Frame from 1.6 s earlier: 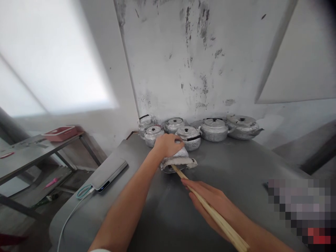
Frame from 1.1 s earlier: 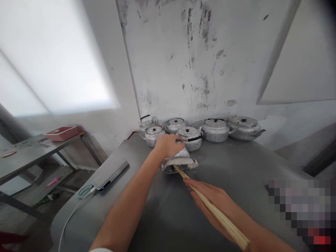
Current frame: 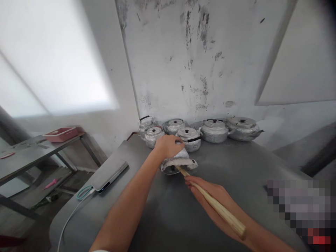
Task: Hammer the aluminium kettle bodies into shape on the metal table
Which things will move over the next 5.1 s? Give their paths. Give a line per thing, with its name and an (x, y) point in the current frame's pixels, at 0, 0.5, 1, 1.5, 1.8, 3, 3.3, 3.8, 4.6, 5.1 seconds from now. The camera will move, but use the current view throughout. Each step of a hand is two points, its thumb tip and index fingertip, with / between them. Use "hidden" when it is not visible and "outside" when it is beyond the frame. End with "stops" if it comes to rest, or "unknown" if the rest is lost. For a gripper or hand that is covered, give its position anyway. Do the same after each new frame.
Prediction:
lidless aluminium kettle: (176, 158) (175, 158) (176, 158) (176, 158) (176, 158) (175, 158) (173, 157) (166, 152) (163, 150) (169, 138)
wooden-handled hammer: (203, 192) (204, 190) (203, 193) (205, 192) (205, 193) (205, 189) (216, 190) (225, 192) (216, 187) (235, 186)
left hand: (183, 144)/(182, 144) (182, 144)/(182, 144) (183, 144)/(182, 144) (183, 144)/(182, 144) (183, 144)/(182, 144) (183, 144)/(182, 144) (180, 143)/(181, 143) (166, 132)/(168, 137) (164, 139)/(163, 137) (176, 144)/(167, 121)
right hand: (193, 187)/(184, 181) (194, 186)/(185, 181) (193, 187)/(184, 182) (193, 186)/(184, 181) (193, 186)/(184, 180) (193, 185)/(184, 179) (205, 185)/(198, 189) (210, 183)/(209, 199) (215, 191)/(201, 190) (225, 168)/(219, 186)

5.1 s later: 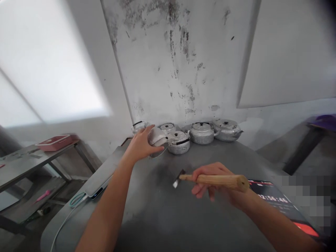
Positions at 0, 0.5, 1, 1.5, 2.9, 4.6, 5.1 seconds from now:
lidless aluminium kettle: (156, 141) (161, 161) (159, 159) (156, 158) hidden hidden (148, 155)
wooden-handled hammer: (206, 179) (214, 177) (203, 166) (198, 150) (190, 184) stops
left hand: (162, 147)/(154, 126) (166, 177)/(169, 158) (163, 170)/(155, 147) (144, 142)/(152, 146) unknown
right hand: (198, 165)/(194, 181) (205, 165)/(201, 170) (200, 167)/(194, 152) (202, 162)/(199, 152) (190, 186)/(197, 191) (190, 188)/(200, 196) (190, 187)/(200, 195)

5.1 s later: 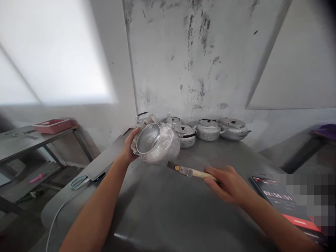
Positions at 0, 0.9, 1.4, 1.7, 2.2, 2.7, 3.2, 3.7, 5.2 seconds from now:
lidless aluminium kettle: (159, 143) (163, 149) (170, 155) (173, 156) (177, 158) stops
wooden-handled hammer: (201, 174) (193, 172) (192, 177) (194, 182) (198, 196) (196, 196) (198, 196) (194, 193) (192, 191)
left hand: (139, 127)/(149, 131) (165, 147)/(160, 130) (179, 159)/(172, 138) (183, 148)/(179, 143) (192, 153)/(183, 148) (192, 153)/(183, 148) (191, 152)/(183, 147) (189, 151)/(182, 147) (191, 150)/(183, 148)
right hand: (204, 177)/(212, 186) (194, 174)/(206, 184) (188, 173)/(203, 192) (186, 176)/(198, 194) (183, 178)/(190, 192) (182, 178)/(186, 191) (186, 180)/(188, 193) (185, 181)/(187, 196) (186, 182)/(185, 195)

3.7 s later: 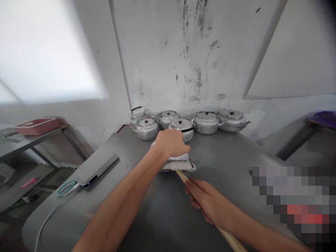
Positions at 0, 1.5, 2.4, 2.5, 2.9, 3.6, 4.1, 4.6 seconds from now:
wooden-handled hammer: (195, 193) (193, 190) (194, 191) (192, 190) (195, 189) (194, 186) stops
right hand: (185, 180)/(187, 196) (186, 181)/(185, 196) (186, 180)/(186, 195) (185, 181)/(186, 196) (187, 179)/(188, 194) (188, 180)/(190, 193) (189, 182)/(189, 190) (193, 187)/(181, 169)

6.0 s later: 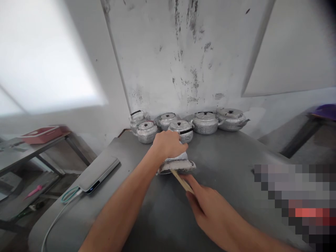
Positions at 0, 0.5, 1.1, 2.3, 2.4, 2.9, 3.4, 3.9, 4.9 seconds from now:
right hand: (190, 194)/(178, 176) (191, 192)/(182, 182) (191, 191)/(183, 184) (191, 192)/(184, 188) (191, 191)/(184, 186) (192, 191)/(188, 194) (191, 186)/(188, 192) (191, 185)/(186, 191) (192, 188)/(190, 195)

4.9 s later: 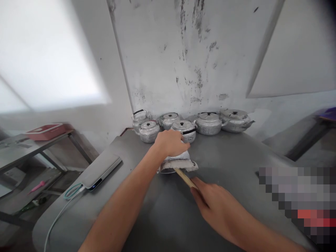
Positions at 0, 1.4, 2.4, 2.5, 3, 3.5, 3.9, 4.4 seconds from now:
wooden-handled hammer: (193, 186) (192, 187) (193, 186) (193, 186) (193, 186) (197, 189) (198, 192) (198, 192)
right hand: (195, 189)/(193, 195) (195, 190)/(192, 194) (196, 189)/(193, 196) (195, 190)/(193, 196) (196, 189)/(194, 197) (195, 192)/(191, 197) (188, 189)/(183, 187) (187, 187)/(187, 197)

